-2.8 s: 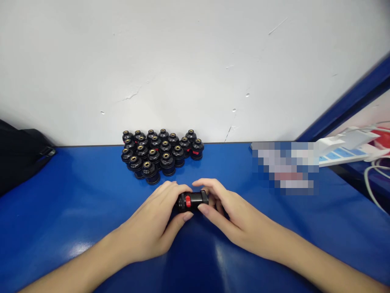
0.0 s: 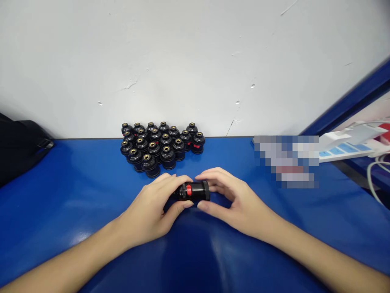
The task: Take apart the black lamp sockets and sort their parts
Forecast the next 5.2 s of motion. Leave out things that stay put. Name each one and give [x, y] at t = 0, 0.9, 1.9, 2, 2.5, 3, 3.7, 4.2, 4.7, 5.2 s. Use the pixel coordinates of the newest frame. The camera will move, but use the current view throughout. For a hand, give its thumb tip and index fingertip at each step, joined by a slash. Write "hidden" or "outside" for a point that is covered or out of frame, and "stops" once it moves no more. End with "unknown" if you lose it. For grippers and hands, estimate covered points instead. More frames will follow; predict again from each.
black socket body with red switch: [196, 191] [195, 191] [195, 191] [195, 192] [195, 193] [193, 194] [185, 181] stops
black threaded ring: [207, 190] [207, 191] [206, 190] [206, 190] [207, 190] [207, 191] [212, 178] [209, 172] [217, 150] [213, 141]
black socket cap: [180, 192] [180, 193] [180, 193] [181, 193] [181, 193] [179, 194] [169, 183] stops
left hand: [189, 200]/[194, 185] [189, 202]/[193, 188] [187, 201]/[194, 184] [188, 201]/[193, 185] [187, 202]/[194, 186] [185, 202]/[193, 185] [180, 187]/[180, 184] stops
right hand: [199, 201]/[197, 184] [199, 202]/[197, 182] [200, 197]/[199, 185] [202, 192]/[201, 190] [200, 192]/[197, 189] [198, 193]/[201, 192] [211, 183]/[206, 169] [212, 210]/[206, 181] [211, 181]/[212, 154] [206, 162]/[210, 143]

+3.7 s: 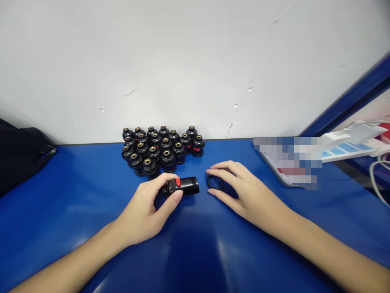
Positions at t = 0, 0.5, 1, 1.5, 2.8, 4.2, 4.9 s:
black socket body with red switch: [186, 186] [188, 185] [187, 185] [187, 185] [194, 195] [197, 193] [203, 189]
black threaded ring: [213, 181] [210, 176] [217, 153] [214, 144] [210, 141] stops
black socket cap: [170, 187] [171, 187] [171, 186] [171, 186] [174, 193] [182, 195] [178, 192]
left hand: [181, 191]/[181, 188] [180, 192]/[183, 187] [180, 191]/[182, 189] [180, 191]/[182, 188] [183, 191]/[187, 196] [192, 197]/[190, 194] [187, 190]/[183, 191]
right hand: [212, 187]/[207, 172] [214, 214]/[207, 184] [212, 184]/[213, 157] [207, 165]/[211, 146] [196, 206]/[181, 184] [206, 196]/[201, 209] [209, 195]/[212, 200]

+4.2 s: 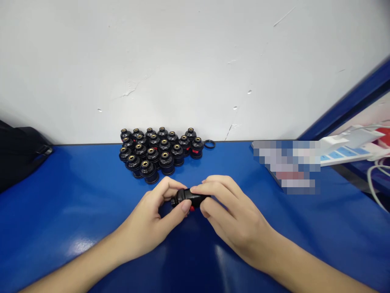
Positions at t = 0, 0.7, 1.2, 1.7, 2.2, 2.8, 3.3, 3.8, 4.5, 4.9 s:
black socket body with red switch: [196, 198] [202, 193] [218, 172] [229, 171] [226, 164] [222, 142] [223, 139] stops
black socket cap: [180, 199] [176, 195] [181, 193] [184, 194] [185, 195] [184, 194] [184, 189] [189, 196] [211, 140] [201, 141]
left hand: [190, 201]/[188, 198] [185, 193]/[181, 195] [188, 204]/[182, 183] [187, 205]/[186, 185] [188, 203]/[189, 187] [187, 202]/[189, 186] [183, 196]/[183, 178] [187, 204]/[184, 177] [173, 193]/[185, 185] [173, 195]/[186, 188]
right hand: [204, 201]/[200, 214] [207, 198]/[210, 205] [216, 180]/[228, 171] [219, 171]/[224, 164] [228, 168]/[225, 166] [226, 141]/[223, 141] [215, 158]/[202, 150] [207, 205]/[191, 204] [216, 144]/[209, 145] [201, 143]/[198, 145]

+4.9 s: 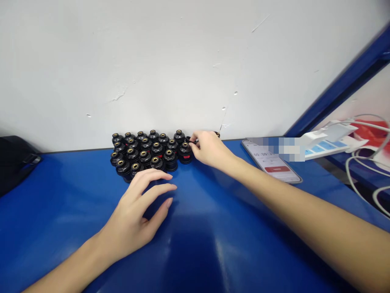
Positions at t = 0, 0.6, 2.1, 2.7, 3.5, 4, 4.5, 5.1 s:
assembled black lamp socket: [185, 152] [185, 152] [182, 198] [171, 217] [169, 210] [178, 211] [170, 204] [178, 229]
left hand: [165, 197]/[177, 189] [166, 201]/[180, 196] [172, 207]/[181, 178] [180, 219]/[185, 195] [185, 217]/[188, 206] [184, 217]/[189, 199] [178, 207]/[180, 194] [194, 236]/[194, 235]
right hand: [192, 143]/[190, 146] [195, 144]/[191, 147] [187, 207]/[184, 205] [187, 217]/[186, 216] [188, 206]/[181, 200] [187, 198]/[185, 200] [185, 209]/[180, 190] [194, 237]/[205, 232]

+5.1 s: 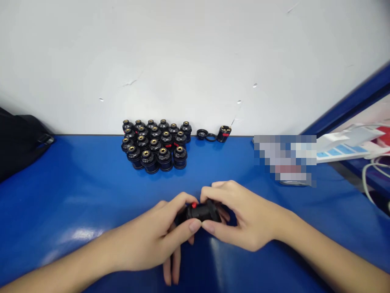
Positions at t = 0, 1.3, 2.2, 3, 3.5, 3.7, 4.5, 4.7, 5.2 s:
assembled black lamp socket: [199, 212] [189, 190] [192, 189] [188, 188] stops
left hand: [204, 223]/[201, 223] [186, 201]/[187, 183] [193, 193]/[189, 181] [191, 188]/[186, 186] [190, 188]/[185, 188] [190, 188]/[185, 188] [190, 188]/[185, 190] [189, 187]/[185, 189] [188, 185]/[184, 190]
right hand: [202, 224]/[213, 220] [197, 203]/[188, 179] [201, 197]/[189, 178] [199, 193]/[189, 184] [198, 194]/[189, 191] [198, 194]/[189, 193] [199, 196]/[189, 192] [198, 199]/[187, 187] [196, 201]/[186, 186]

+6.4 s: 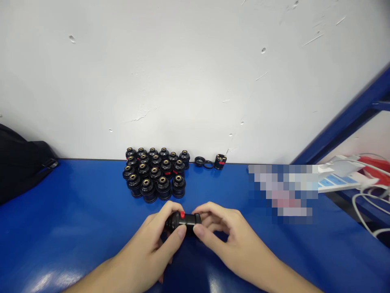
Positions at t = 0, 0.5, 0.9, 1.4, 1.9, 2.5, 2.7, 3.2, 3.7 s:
right hand: [189, 230]/[190, 220] [192, 221]/[186, 221] [191, 233]/[185, 218] [191, 227]/[186, 215] [193, 225]/[184, 217] [195, 236]/[188, 214] [196, 227]/[187, 213] [197, 234]/[187, 213] [194, 241]/[190, 218]

